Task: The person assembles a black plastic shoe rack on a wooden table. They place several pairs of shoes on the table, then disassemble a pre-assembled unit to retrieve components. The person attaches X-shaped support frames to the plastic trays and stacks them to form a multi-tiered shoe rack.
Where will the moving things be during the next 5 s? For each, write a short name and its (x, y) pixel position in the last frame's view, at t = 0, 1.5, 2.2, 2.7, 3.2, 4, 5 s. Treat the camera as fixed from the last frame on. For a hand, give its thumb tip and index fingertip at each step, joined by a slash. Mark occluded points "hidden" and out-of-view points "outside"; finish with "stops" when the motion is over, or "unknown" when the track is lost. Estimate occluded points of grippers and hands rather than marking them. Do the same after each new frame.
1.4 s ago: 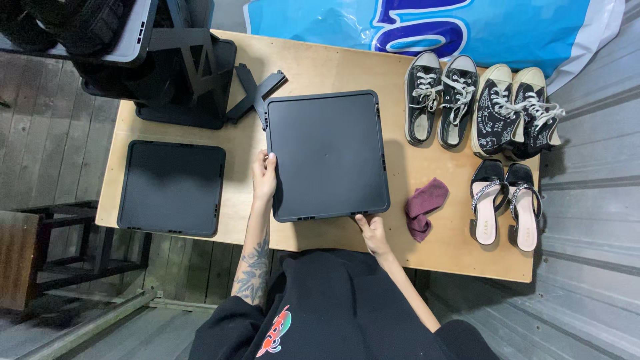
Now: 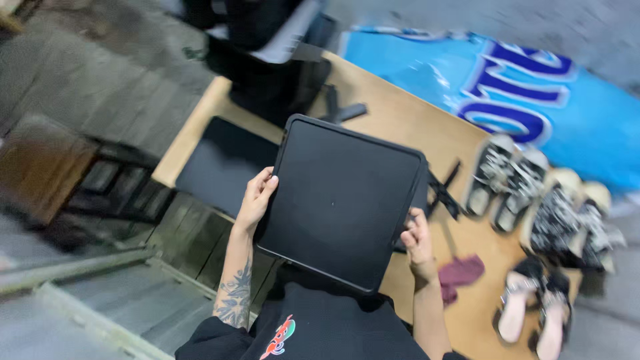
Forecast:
black square plastic tray: (340, 203) (230, 166) (233, 175) stops
black X-shaped support frame: hidden (346, 186) (346, 186) (346, 186) (346, 186) (351, 194) (354, 200)
left hand: (279, 177)/(286, 172) (182, 153)/(180, 146) (204, 206)/(207, 211) (201, 201)/(202, 208) (282, 184)/(284, 181) (345, 193)/(345, 168) (348, 199)/(352, 165)
right hand: (401, 231)/(404, 206) (256, 189)/(271, 175) (259, 142)/(255, 135) (256, 143)/(260, 134) (346, 197)/(343, 190) (349, 174)/(351, 188) (350, 178)/(348, 196)

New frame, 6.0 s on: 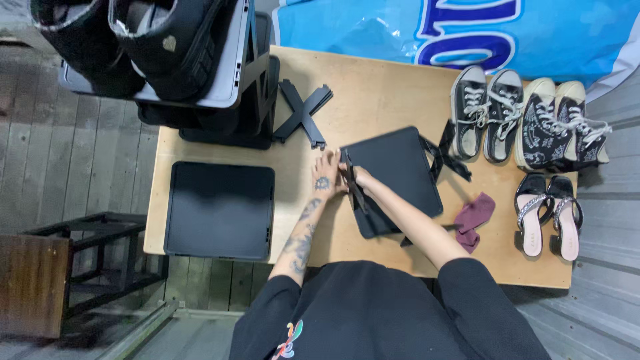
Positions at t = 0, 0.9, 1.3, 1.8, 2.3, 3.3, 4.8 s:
black X-shaped support frame: (353, 183) (358, 189) (371, 181) (315, 114) (303, 114) stops
left hand: (346, 192)/(337, 150) (348, 196)/(344, 153) (346, 188)/(343, 156) (299, 141)/(291, 124) (286, 130)/(284, 116) (338, 148)/(333, 123) (434, 201)/(428, 157)
right hand: (340, 165)/(340, 177) (343, 166)/(344, 178) (353, 167)/(350, 177) (334, 134)/(330, 127) (308, 138)/(315, 124) (389, 153)/(382, 144) (436, 172)/(440, 169)

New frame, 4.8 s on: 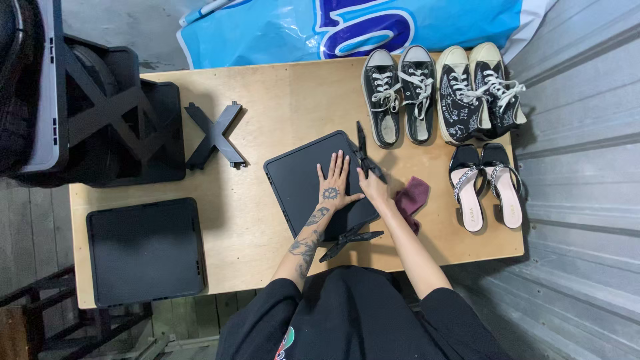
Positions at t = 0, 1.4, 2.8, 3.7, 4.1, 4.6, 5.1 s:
black X-shaped support frame: (363, 158) (367, 162) (349, 140) (211, 133) (214, 138) (217, 137) (209, 133)
left hand: (363, 199)/(346, 156) (355, 171)/(342, 133) (348, 160)/(343, 142) (203, 142)/(195, 135) (204, 155)/(195, 140) (206, 157)/(198, 139) (209, 151)/(181, 125)
right hand: (357, 169)/(363, 165) (357, 150)/(356, 157) (352, 167)/(360, 148) (218, 164)/(229, 153) (222, 163)/(230, 155) (221, 167)/(231, 152) (208, 180)/(214, 163)

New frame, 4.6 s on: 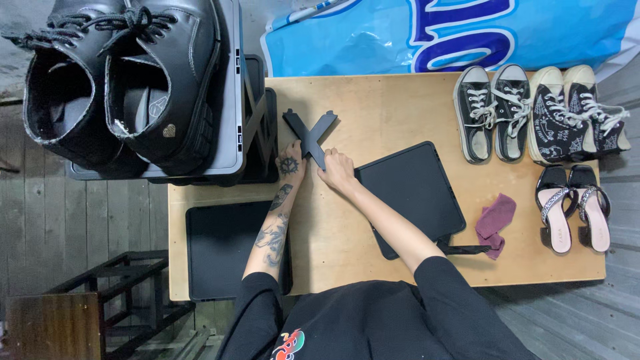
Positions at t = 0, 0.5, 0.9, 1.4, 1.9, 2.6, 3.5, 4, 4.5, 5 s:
black square plastic tray: (410, 199) (410, 199) (414, 192) (402, 183) (388, 190) stops
black X-shaped support frame: (446, 248) (446, 248) (446, 248) (458, 205) (455, 185) (449, 183) (457, 184) (454, 183) (453, 183) (447, 182)
left hand: (304, 160)/(298, 142) (314, 155)/(297, 128) (374, 171)/(370, 148) (362, 191)/(350, 171) (401, 235)/(384, 211) (443, 222)/(430, 184) (450, 225)/(435, 185) (449, 226)/(433, 185) (443, 224)/(432, 184) (442, 224)/(431, 185)
right hand: (319, 171)/(330, 157) (329, 186)/(336, 169) (396, 262)/(402, 270) (434, 218)/(439, 216) (439, 204)/(447, 199) (438, 200)/(440, 197) (439, 201)/(446, 182) (438, 199)/(442, 188) (439, 201)/(443, 191) (436, 201)/(439, 197)

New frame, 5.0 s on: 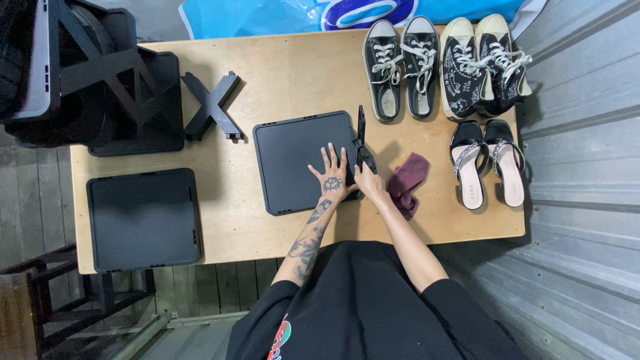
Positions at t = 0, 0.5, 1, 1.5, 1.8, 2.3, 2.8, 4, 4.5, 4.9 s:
black X-shaped support frame: (361, 146) (361, 148) (361, 147) (362, 148) (362, 147) (362, 148) (363, 144) (376, 121) (301, 129) (220, 112)
left hand: (357, 188)/(341, 148) (358, 188)/(341, 149) (356, 188)/(341, 148) (358, 184)/(344, 147) (356, 187)/(343, 148) (358, 186)/(343, 147) (354, 152)/(347, 120) (360, 143)/(363, 131) (314, 147)/(304, 140) (227, 132)/(212, 115)
right hand: (356, 168)/(362, 164) (354, 167)/(360, 162) (356, 165)/(362, 167) (357, 168)/(364, 172) (355, 164)/(363, 166) (353, 163)/(360, 162) (353, 146)/(367, 140) (361, 139)/(374, 125) (315, 150)/(306, 132) (238, 138)/(240, 121)

